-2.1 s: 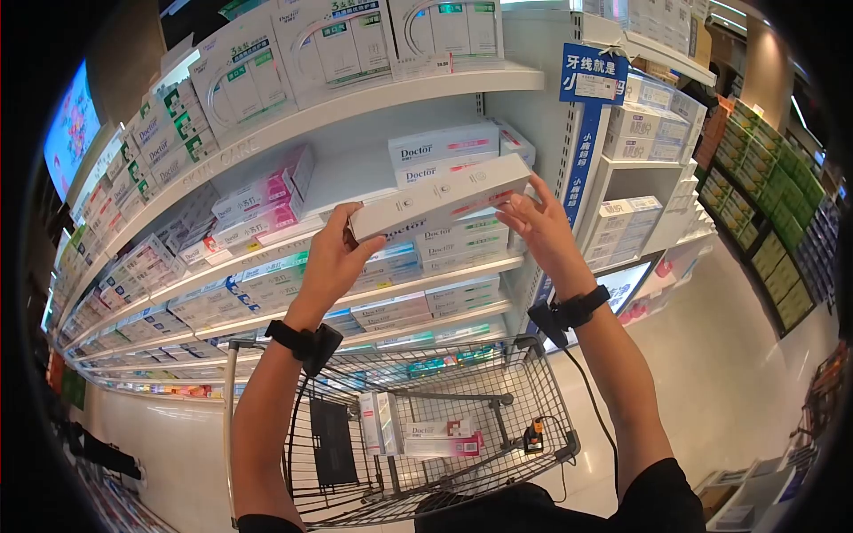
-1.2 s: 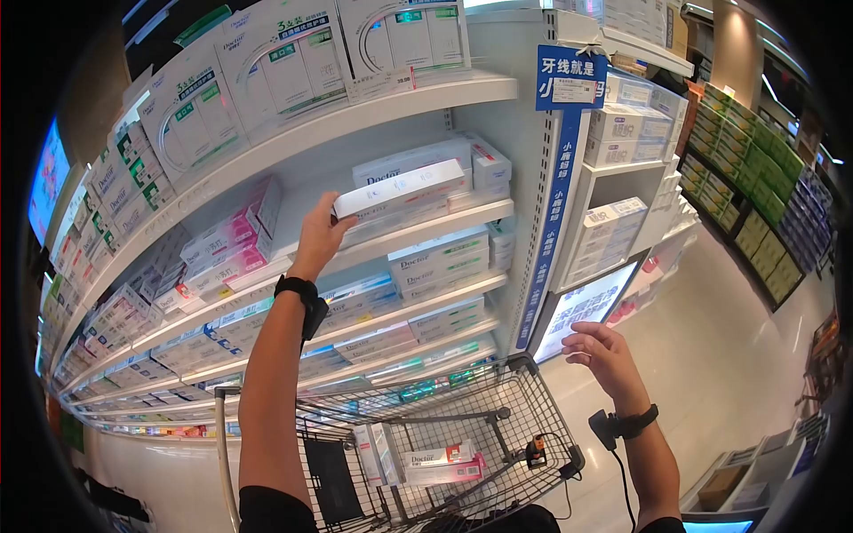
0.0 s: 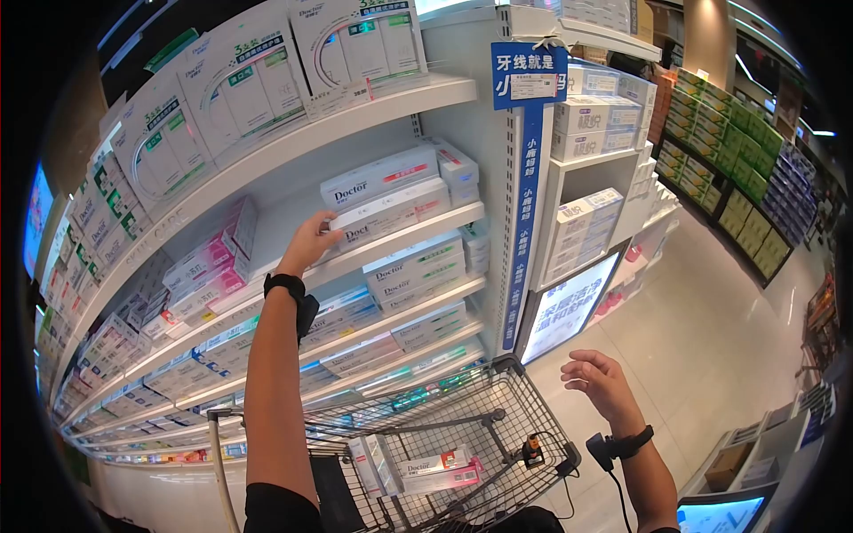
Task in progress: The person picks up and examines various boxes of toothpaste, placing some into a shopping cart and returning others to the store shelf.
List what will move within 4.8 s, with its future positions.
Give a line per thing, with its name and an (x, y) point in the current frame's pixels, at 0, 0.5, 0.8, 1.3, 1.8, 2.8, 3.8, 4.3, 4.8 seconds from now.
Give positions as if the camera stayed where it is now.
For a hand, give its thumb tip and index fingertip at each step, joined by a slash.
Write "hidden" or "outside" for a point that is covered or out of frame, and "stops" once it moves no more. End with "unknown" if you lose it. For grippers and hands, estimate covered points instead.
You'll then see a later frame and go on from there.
right hand: (584, 366)/(572, 356) (583, 371)/(573, 362) (583, 375)/(572, 365) (542, 293)/(534, 273) (444, 151)/(454, 144) (457, 160)/(470, 167) (442, 170)/(458, 156) (481, 363)/(476, 342) (502, 436)/(500, 424)

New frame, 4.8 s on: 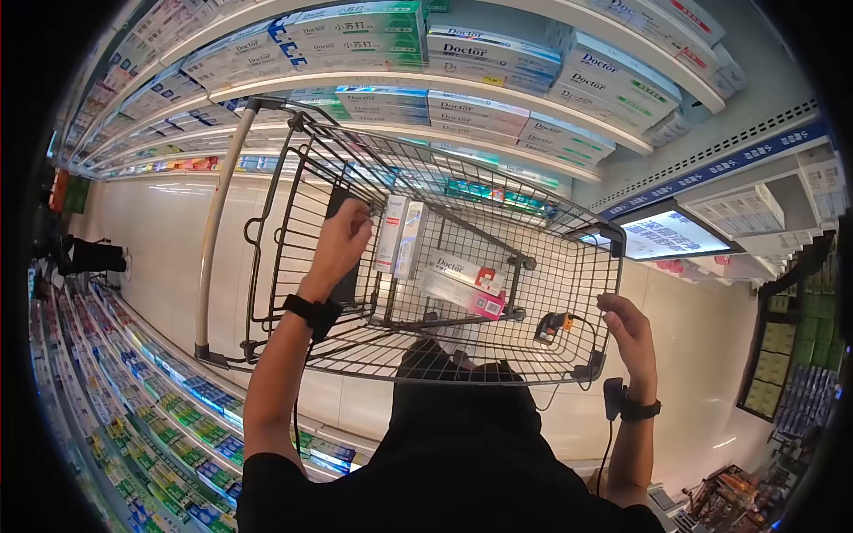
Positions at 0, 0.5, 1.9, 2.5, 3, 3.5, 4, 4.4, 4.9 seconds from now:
white Doctor toothpaste box with red stripe: (391, 233) (391, 233) (398, 232) (417, 219) (623, 286) (662, 306) (661, 327) (659, 331) (648, 288)
left hand: (367, 224)/(365, 213) (390, 269)/(384, 265) (392, 252)/(384, 260) (383, 278)/(382, 270) (517, 357)/(534, 301) (591, 377)/(586, 250) (586, 397)/(600, 329) (570, 406)/(635, 392) (582, 343)/(569, 242)
right hand: (608, 314)/(605, 298) (581, 323)/(583, 314) (567, 332)/(567, 321) (553, 336)/(552, 309) (704, 322)/(691, 272) (735, 354)/(724, 308) (739, 369)/(726, 301) (711, 368)/(692, 310) (697, 338)/(688, 288)

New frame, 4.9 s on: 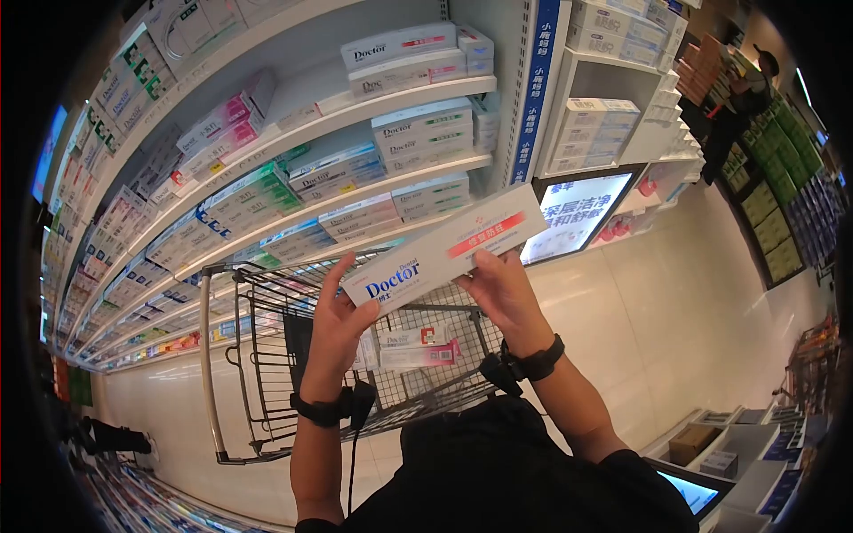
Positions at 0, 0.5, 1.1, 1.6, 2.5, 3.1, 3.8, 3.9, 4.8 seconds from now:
white Doctor toothpaste box with red stripe: (445, 251) (420, 191) (363, 57) (389, 53) (395, 50) (402, 50) stops
left hand: (379, 305)/(356, 258) (368, 254)/(363, 229) (319, 85)/(310, 73) (347, 73)/(338, 63) (347, 73)/(338, 60) (358, 75)/(345, 52) (354, 80)/(346, 53) (353, 80)/(346, 53) (355, 78)/(351, 48)
right hand: (482, 250)/(467, 227) (441, 195)/(430, 166) (493, 279)/(484, 272) (486, 309)/(478, 305) (500, 317)/(494, 314) (503, 321)/(496, 318) stops

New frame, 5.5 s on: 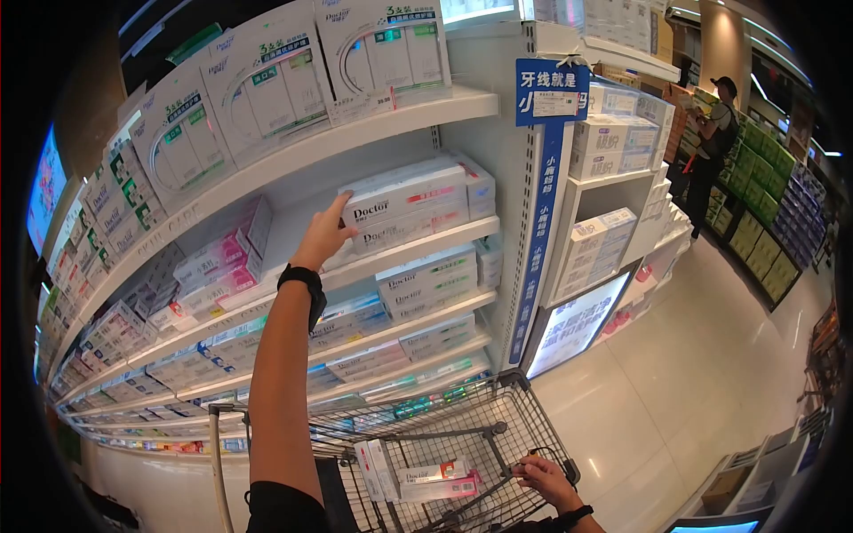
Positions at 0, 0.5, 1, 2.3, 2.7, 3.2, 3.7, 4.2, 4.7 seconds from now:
white Doctor toothpaste box with red stripe: (368, 470) (368, 470) (368, 470) (362, 471) (348, 465) (433, 481) (453, 473) (454, 440) (334, 245)
left hand: (356, 231)/(352, 194) (325, 351)/(310, 326) (383, 486)/(385, 492) (360, 485)/(368, 489) (340, 492)/(342, 493) (361, 512)/(368, 497) (345, 504)/(377, 487) (383, 479)/(384, 453) (261, 289)/(268, 274)
right hand: (528, 465)/(521, 461) (510, 474)/(504, 470) (480, 468)/(478, 466) (488, 475)/(488, 472) (481, 483)/(476, 477) (497, 462)/(484, 424) (554, 448)/(520, 436) (559, 421)/(527, 398) (546, 422)/(525, 414)

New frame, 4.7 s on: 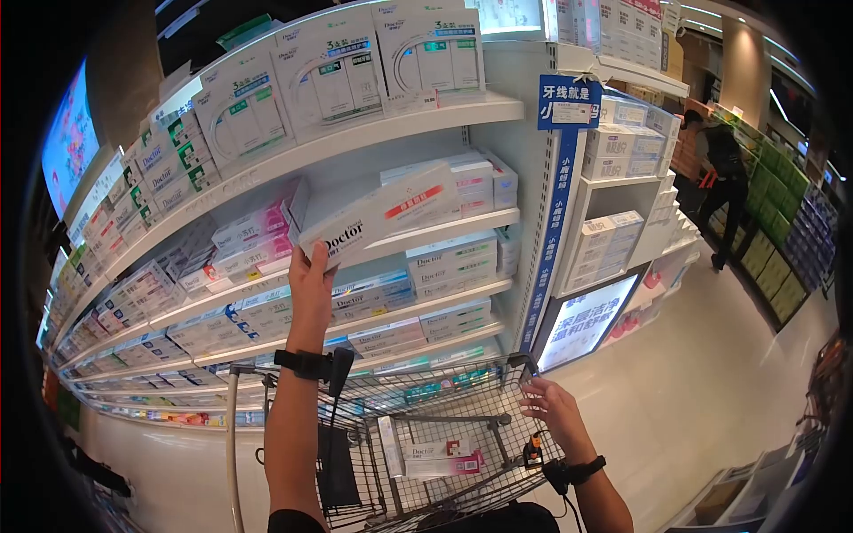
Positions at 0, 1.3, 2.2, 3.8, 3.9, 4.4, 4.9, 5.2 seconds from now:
white Doctor toothpaste box with red stripe: (378, 216) (421, 162) (433, 160) (432, 159) (432, 159) (432, 159) hidden hidden
left hand: (317, 243)/(321, 233) (378, 173)/(377, 172) (388, 173)/(385, 166) (390, 179)/(384, 167) (390, 183)/(383, 166) (390, 187)/(380, 164) (347, 314)/(338, 297) (377, 420)/(372, 416)
right hand: (551, 386)/(533, 381) (553, 420)/(535, 427) (552, 422)/(534, 429) (553, 425)/(535, 431) (553, 425)/(535, 430) (553, 426)/(535, 430) (540, 430)/(525, 436) (513, 423)/(503, 430)

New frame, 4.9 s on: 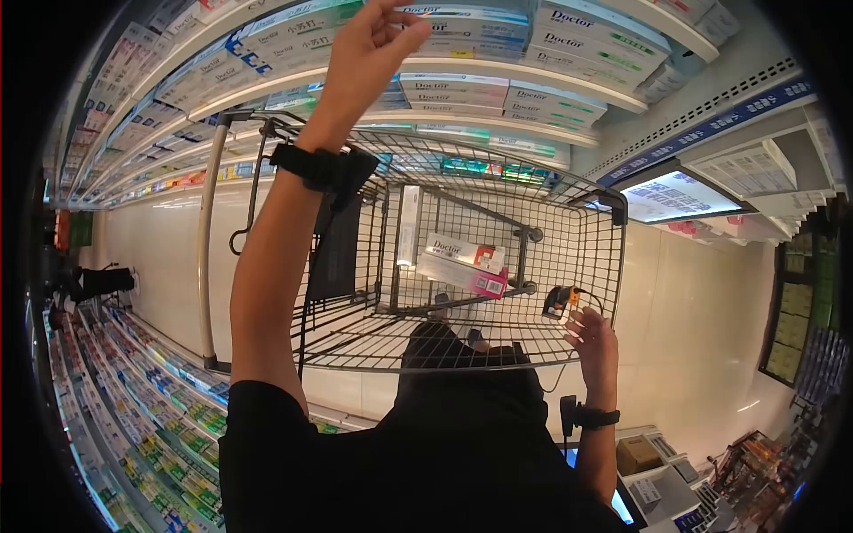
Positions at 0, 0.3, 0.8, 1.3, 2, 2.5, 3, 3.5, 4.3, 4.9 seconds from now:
white and pale blue toothpaste box: (409, 227) (409, 227) (409, 227) (407, 217) (412, 217) (593, 233) (603, 314) (619, 292) (589, 290) (588, 227)
left hand: (426, 31)/(416, 2) (409, 205)/(403, 196) (417, 250)/(399, 243) (410, 250)/(400, 247) (412, 287)/(408, 264) (570, 334)/(563, 285) (543, 277)/(533, 172) (487, 329)/(513, 221) (472, 321)/(482, 273) (490, 290)/(514, 201)
right hand: (609, 320)/(585, 309) (589, 294)/(566, 288) (585, 311)/(570, 312) (583, 308)/(568, 310) (528, 330)/(533, 283) (588, 371)/(619, 286) (713, 419)/(676, 326) (719, 364)/(711, 297) (708, 355)/(691, 302) (681, 345)/(706, 244)

